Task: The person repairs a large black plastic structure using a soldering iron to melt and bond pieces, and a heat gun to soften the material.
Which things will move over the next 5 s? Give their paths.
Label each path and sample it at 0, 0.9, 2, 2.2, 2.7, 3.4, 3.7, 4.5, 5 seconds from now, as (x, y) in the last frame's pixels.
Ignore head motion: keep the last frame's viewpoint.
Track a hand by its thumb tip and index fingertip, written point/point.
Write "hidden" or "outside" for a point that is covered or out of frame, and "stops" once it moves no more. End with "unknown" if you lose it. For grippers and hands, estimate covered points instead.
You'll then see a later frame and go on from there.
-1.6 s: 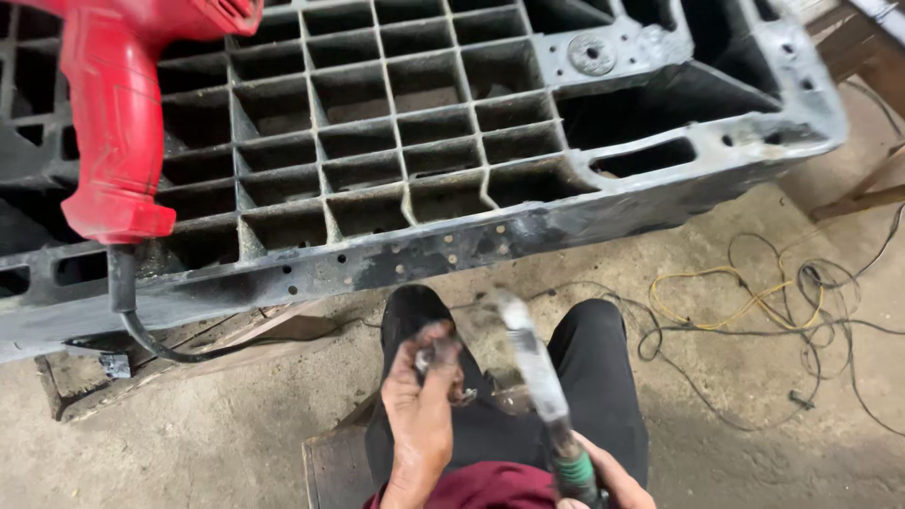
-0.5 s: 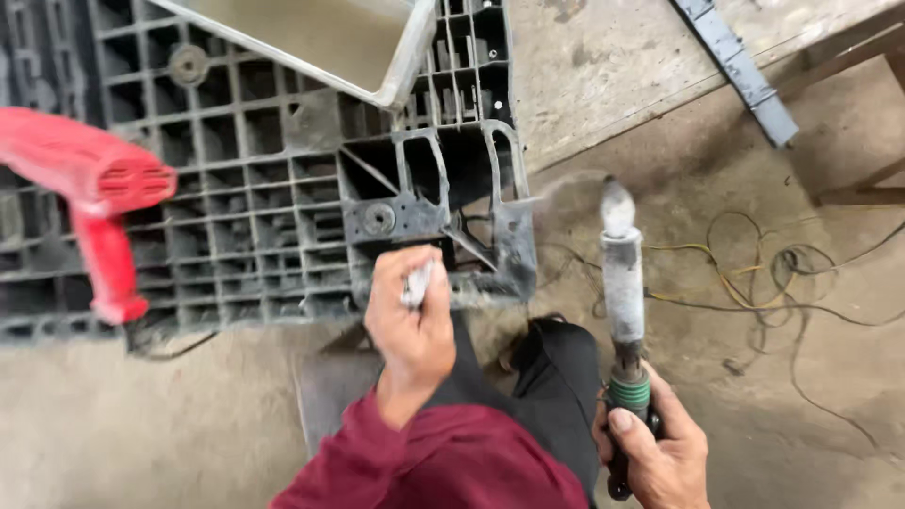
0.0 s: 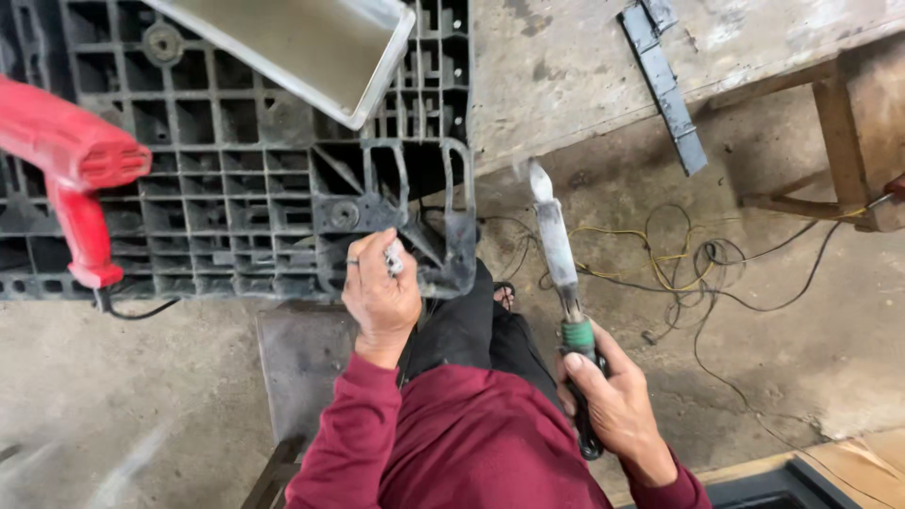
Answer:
soldering iron with green and black handle: (568, 304) (476, 315) (375, 360) (381, 361) (340, 368) (243, 399) (214, 413) (192, 398) (197, 404)
small crumpled grey rag: (394, 259) (385, 387) (265, 384) hidden hidden hidden (73, 380) (111, 325) (111, 325)
red heat gun: (68, 156) (68, 156) (68, 156) (68, 156) outside outside outside outside outside
left hand: (398, 246)/(389, 231) (387, 385)/(391, 366) (190, 457)/(148, 454) outside outside outside outside outside outside
right hand: (571, 361)/(571, 323) (481, 378)/(479, 337) (389, 429)/(394, 403) (394, 439)/(392, 387) (346, 433)/(349, 407) (248, 461)/(253, 436) (218, 472)/(222, 449) (209, 452)/(204, 435) (220, 451)/(212, 430)

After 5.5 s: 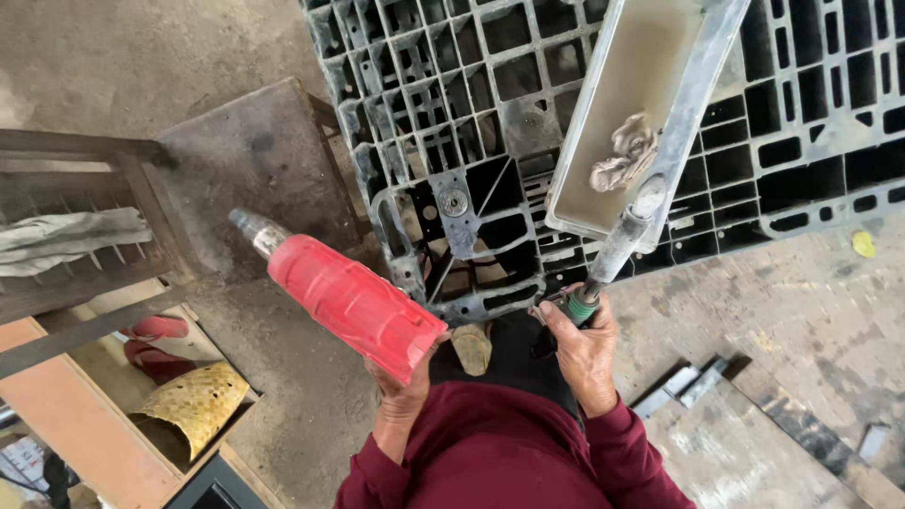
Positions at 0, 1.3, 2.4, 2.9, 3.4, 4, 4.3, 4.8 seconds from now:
soldering iron with green and black handle: (600, 273) (607, 259) (879, 474) outside (793, 352) (767, 319) (764, 327) (745, 329)
red heat gun: (351, 304) (357, 247) outside outside stops
large black plastic pallet: (594, 99) (594, 99) (594, 99) (594, 99) (594, 99) (623, 96) (671, 122) (663, 89)
left hand: (444, 330)/(410, 311) (431, 300)/(403, 265) (888, 403)/(866, 355) (826, 399)/(833, 373) (651, 378)/(644, 352) (642, 345)/(658, 304) (644, 335)/(649, 312) (638, 342)/(652, 311)
right hand: (548, 307)/(567, 294) (547, 280)/(570, 275) (816, 462)/(821, 459) (839, 438)/(849, 430) (722, 363)/(737, 352) (700, 325)/(723, 327) (690, 326)/(713, 328) (678, 335)/(699, 334)

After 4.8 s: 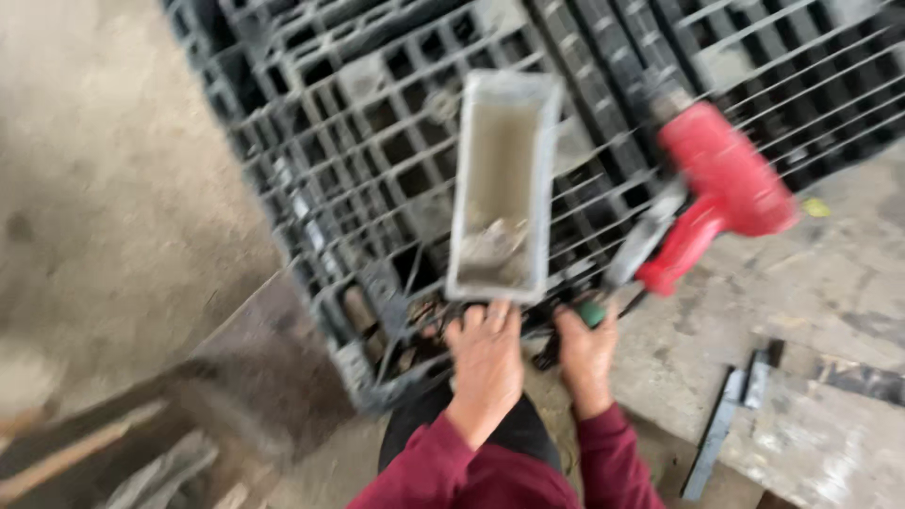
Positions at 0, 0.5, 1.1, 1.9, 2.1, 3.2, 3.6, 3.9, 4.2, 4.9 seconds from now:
soldering iron with green and black handle: (611, 283) (610, 310) (616, 297) (589, 321) (593, 316) (571, 304) (590, 321) (584, 331) (570, 325) (466, 376)
large black plastic pallet: (481, 106) (550, 9) (628, 60) (602, 90) (608, 93) (426, 286) stops
left hand: (512, 339)/(513, 308) (504, 345)/(515, 316) (534, 332)/(542, 302) (512, 334)/(521, 308) (512, 331)/(523, 304) (540, 342)/(517, 322) (487, 335)/(484, 323) (480, 343)/(478, 347) (423, 343)/(421, 345) (405, 355)/(398, 330)
right hand: (563, 311)/(579, 303) (562, 332)/(579, 323) (573, 323)/(587, 320) (543, 337)/(556, 332) (547, 331)/(560, 326) (525, 325)/(537, 320) (531, 326)/(549, 318) (535, 333)/(557, 317) (529, 326)/(552, 313) (446, 394)/(452, 384)

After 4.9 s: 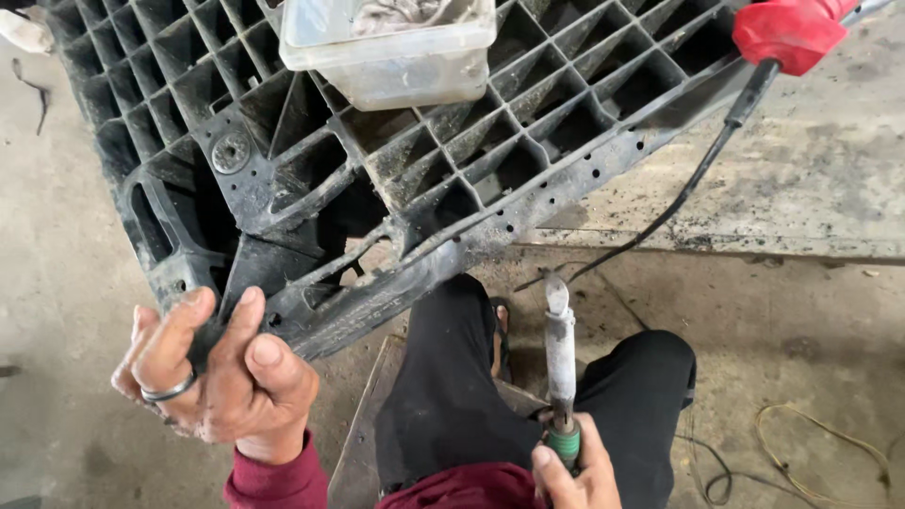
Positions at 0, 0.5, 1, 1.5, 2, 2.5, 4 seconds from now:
soldering iron with green and black handle: (561, 396) (517, 401) (515, 406) (505, 405) (492, 413) (493, 400) (508, 399)
left hand: (252, 334)/(253, 296) (423, 314)/(431, 299) (428, 277)/(424, 260) (434, 288)/(438, 270) (442, 389)/(468, 391) (489, 433)/(522, 411) (505, 432)/(540, 406)
right hand: (537, 448)/(543, 423) (510, 455)/(519, 420) (511, 462)/(516, 425) (498, 467)/(511, 431) (487, 464)/(514, 422) (507, 476)/(523, 422) (526, 483)/(541, 422)

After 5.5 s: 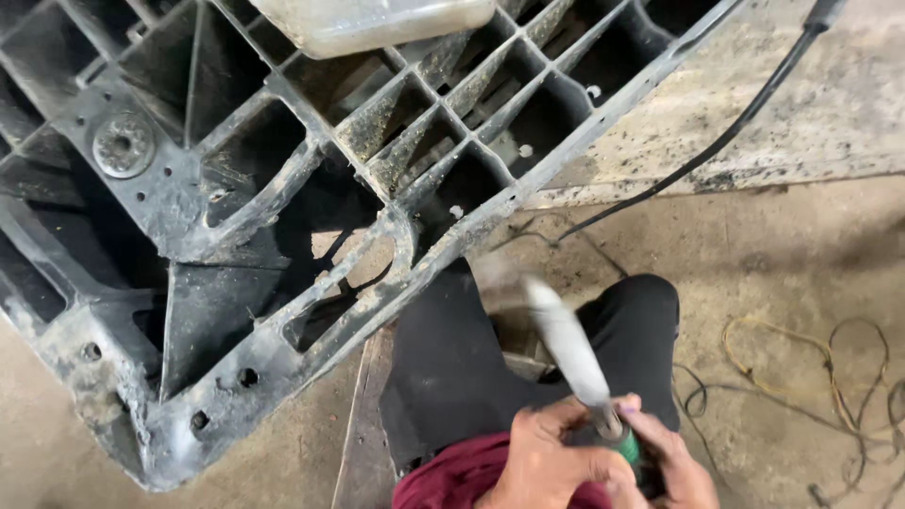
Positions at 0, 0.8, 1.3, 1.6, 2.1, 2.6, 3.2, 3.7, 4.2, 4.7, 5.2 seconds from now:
soldering iron with green and black handle: (594, 396) (506, 372) (491, 370) (514, 365) (550, 357) (564, 333) (563, 336) (541, 343) (571, 339) (587, 321) (591, 326)
left hand: (617, 472)/(622, 441) (397, 294)/(394, 270) (388, 296)/(380, 273) (401, 290)/(392, 270) (407, 277)/(413, 251) (423, 288)/(421, 251) (430, 289)/(422, 264) (402, 284)/(424, 232) (401, 288)/(415, 230) (426, 286)/(408, 248) (424, 288)/(418, 274)
right hand: (602, 475)/(623, 414) (534, 412)/(509, 381) (513, 412)/(499, 383) (533, 405)/(521, 382) (574, 411)/(565, 378) (591, 384)/(593, 333) (590, 385)/(593, 332) (568, 391)/(570, 341) (596, 390)/(603, 334) (616, 378)/(626, 320) (617, 384)/(624, 323)

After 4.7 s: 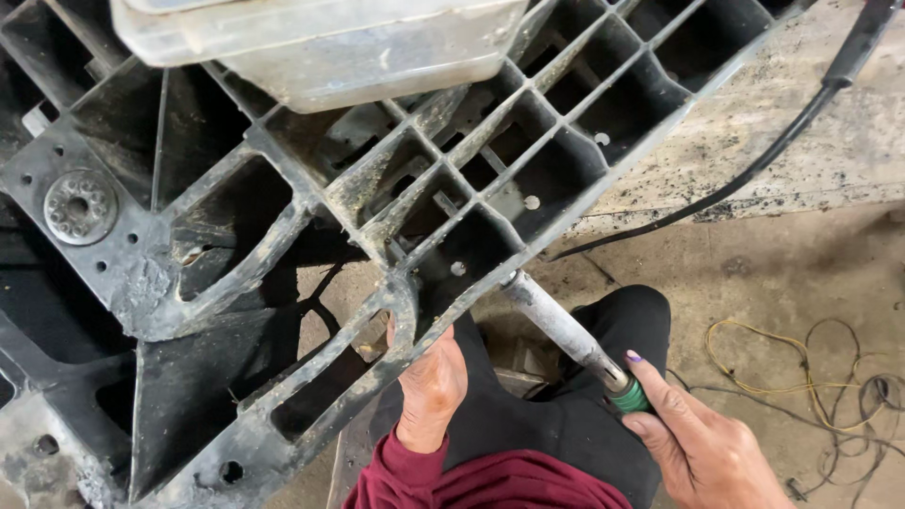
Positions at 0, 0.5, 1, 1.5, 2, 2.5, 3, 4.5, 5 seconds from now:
soldering iron with green and black handle: (600, 361) (600, 362) (587, 366) (581, 367) (579, 367) (575, 375) (558, 398) (596, 374) (593, 369)
left hand: (434, 335)/(412, 296) (434, 338)/(427, 325) (429, 327)/(434, 298) (434, 324)/(444, 301) (430, 323)/(443, 297) (431, 326)/(446, 298) (419, 330)/(429, 298) (450, 326)/(450, 255) (439, 322)/(441, 282)
right hand: (633, 418)/(639, 359) (633, 421)/(633, 357) (620, 417)/(616, 357) (613, 424)/(611, 362) (608, 423)/(607, 357) (610, 431)/(610, 370) (599, 467)/(587, 408) (621, 444)/(641, 372) (624, 433)/(622, 377)

